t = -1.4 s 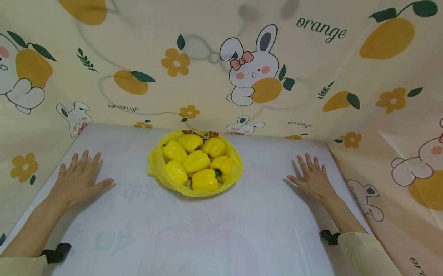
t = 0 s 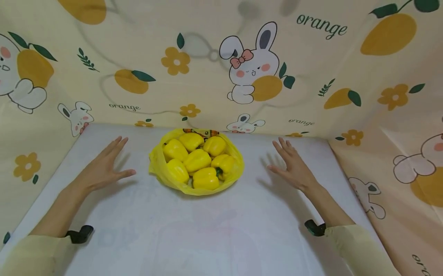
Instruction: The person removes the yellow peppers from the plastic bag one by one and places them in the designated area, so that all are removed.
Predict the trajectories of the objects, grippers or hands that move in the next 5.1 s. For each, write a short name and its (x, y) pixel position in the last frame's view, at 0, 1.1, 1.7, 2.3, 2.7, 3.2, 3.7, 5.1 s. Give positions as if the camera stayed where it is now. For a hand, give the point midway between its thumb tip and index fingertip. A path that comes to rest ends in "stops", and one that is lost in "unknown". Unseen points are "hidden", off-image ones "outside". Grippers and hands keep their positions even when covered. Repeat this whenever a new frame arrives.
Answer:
yellow bell pepper: (223, 165) (223, 165) (223, 165) (222, 163) (223, 163) (221, 163) (221, 161) (232, 147)
left hand: (135, 155) (165, 155) (175, 156) stops
right hand: (275, 154) (248, 154) (235, 157) (230, 160) (227, 162) (226, 162) (226, 161) (238, 144)

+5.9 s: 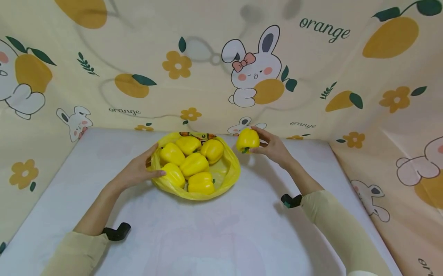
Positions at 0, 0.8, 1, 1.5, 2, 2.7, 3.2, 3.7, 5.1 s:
right hand: (254, 138) (260, 137) (260, 137) (257, 136) (254, 136) (260, 131) (252, 131) (242, 137) (221, 148)

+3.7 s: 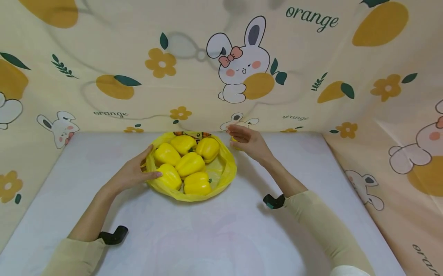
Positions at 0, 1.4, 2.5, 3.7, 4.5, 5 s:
yellow bell pepper: (208, 150) (207, 148) (211, 141) (235, 132) (255, 128) (261, 131)
right hand: (234, 135) (213, 147) (217, 139) (242, 130) (263, 125) (270, 128)

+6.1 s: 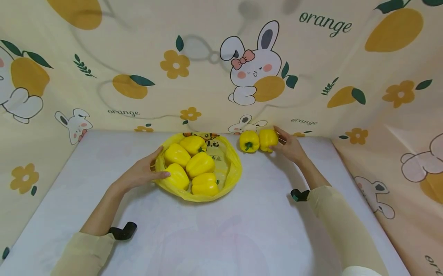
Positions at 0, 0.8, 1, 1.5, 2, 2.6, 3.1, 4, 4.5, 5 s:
yellow bell pepper: (204, 184) (204, 184) (204, 184) (204, 184) (204, 184) (204, 184) (205, 186) (207, 188) (208, 188) (215, 173)
right hand: (275, 136) (269, 135) (264, 138) (250, 147) (234, 161) (217, 176) (211, 183) (209, 188) (211, 188) (218, 172)

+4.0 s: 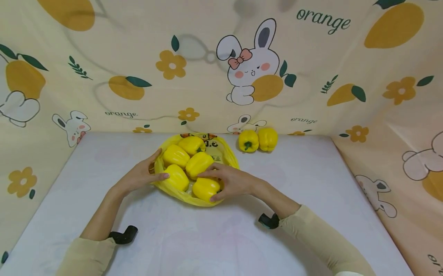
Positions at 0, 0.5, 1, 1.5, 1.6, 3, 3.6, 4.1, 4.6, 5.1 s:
yellow bell pepper: (206, 189) (207, 189) (214, 174) (227, 159) (231, 155) (274, 128) (288, 130) (287, 140) stops
right hand: (208, 189) (210, 189) (216, 173) (230, 155) (234, 151) (277, 121) (292, 122) (293, 132) (293, 135) (293, 131)

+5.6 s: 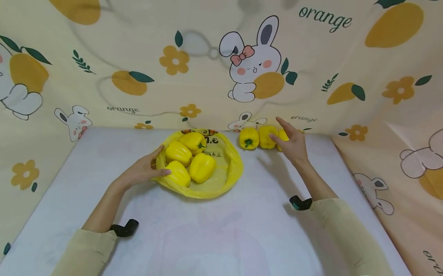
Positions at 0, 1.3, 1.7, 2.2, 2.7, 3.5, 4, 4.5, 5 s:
yellow bell pepper: (202, 167) (202, 167) (201, 168) (200, 165) (202, 163) (223, 151) (240, 146) (253, 148) (257, 151)
right hand: (277, 126) (219, 159) (210, 163) (205, 163) (207, 160) (227, 149) (246, 145) (260, 146) (264, 150)

